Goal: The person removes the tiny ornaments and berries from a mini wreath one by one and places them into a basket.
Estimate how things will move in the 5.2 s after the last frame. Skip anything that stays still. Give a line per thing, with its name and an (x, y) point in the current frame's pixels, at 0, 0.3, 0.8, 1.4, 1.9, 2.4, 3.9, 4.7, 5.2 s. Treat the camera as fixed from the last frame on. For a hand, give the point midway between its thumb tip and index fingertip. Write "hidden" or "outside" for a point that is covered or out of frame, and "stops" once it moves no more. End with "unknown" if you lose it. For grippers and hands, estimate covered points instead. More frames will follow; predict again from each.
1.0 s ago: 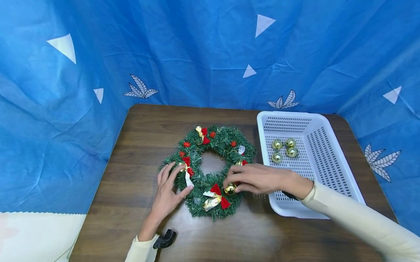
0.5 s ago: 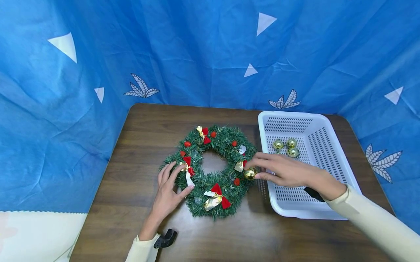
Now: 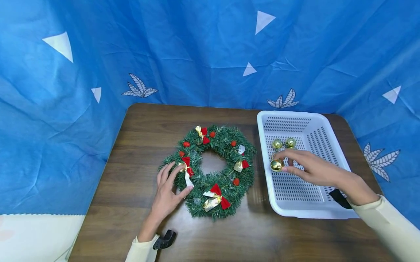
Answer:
shiny gold ball ornament: (276, 165) (288, 164) (301, 164) (290, 166) stops
small red berry: (236, 182) (236, 182) (236, 182) (236, 182) (236, 182) (236, 182) (236, 182) (254, 171) (276, 166)
right hand: (280, 167) (292, 166) (302, 165) (295, 163) (273, 163) (255, 167) (235, 183) (255, 172) (277, 166)

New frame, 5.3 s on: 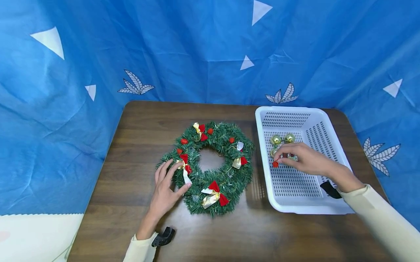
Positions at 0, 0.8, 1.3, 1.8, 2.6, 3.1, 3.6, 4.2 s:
small red berry: (276, 164) (275, 184) stops
small red berry: (232, 140) (232, 140) (232, 140) (232, 140) (231, 141) (231, 141) (243, 144) (265, 144)
right hand: (278, 164) (265, 156) (247, 149) (237, 144) (230, 144) (231, 145) (243, 147) (265, 146)

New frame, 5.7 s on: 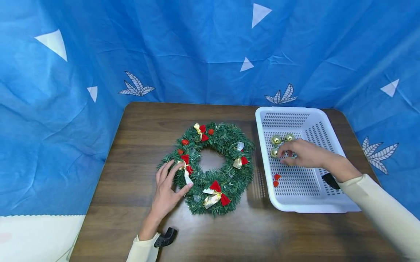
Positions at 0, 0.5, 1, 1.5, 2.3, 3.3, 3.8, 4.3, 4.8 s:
small red berry: (211, 132) (211, 132) (211, 132) (211, 132) (211, 132) (210, 131) (215, 130) (231, 131) (259, 132)
right hand: (281, 162) (272, 148) (259, 140) (236, 137) (213, 130) (209, 132) (215, 131) (232, 134) (261, 134)

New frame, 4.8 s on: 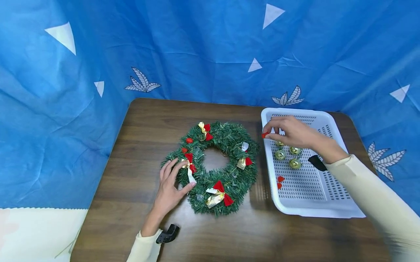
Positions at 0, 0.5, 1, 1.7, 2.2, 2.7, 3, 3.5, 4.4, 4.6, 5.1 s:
small red berry: (264, 135) (277, 141) (287, 153) (288, 177) stops
right hand: (267, 137) (280, 143) (288, 156) (290, 159) (280, 150) (260, 143) (243, 141) (212, 144) (189, 139) stops

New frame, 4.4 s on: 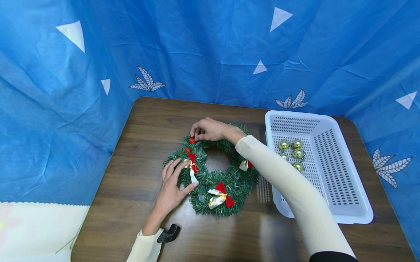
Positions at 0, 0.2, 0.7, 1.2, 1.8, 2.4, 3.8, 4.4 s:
larger red berry: (192, 141) (191, 141) (191, 141) (191, 141) (191, 142) (192, 137) (273, 144) (299, 167)
right hand: (192, 139) (191, 140) (190, 141) (191, 141) (188, 144) (190, 138) (273, 145) (299, 170)

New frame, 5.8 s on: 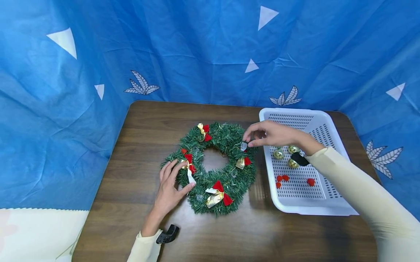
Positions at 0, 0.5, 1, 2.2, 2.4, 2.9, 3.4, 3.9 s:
small red berry: (184, 151) (184, 151) (184, 151) (184, 152) (183, 149) (188, 141) (218, 127) (262, 130)
right hand: (247, 145) (205, 142) (185, 146) (181, 153) (180, 150) (186, 141) (218, 128) (264, 131)

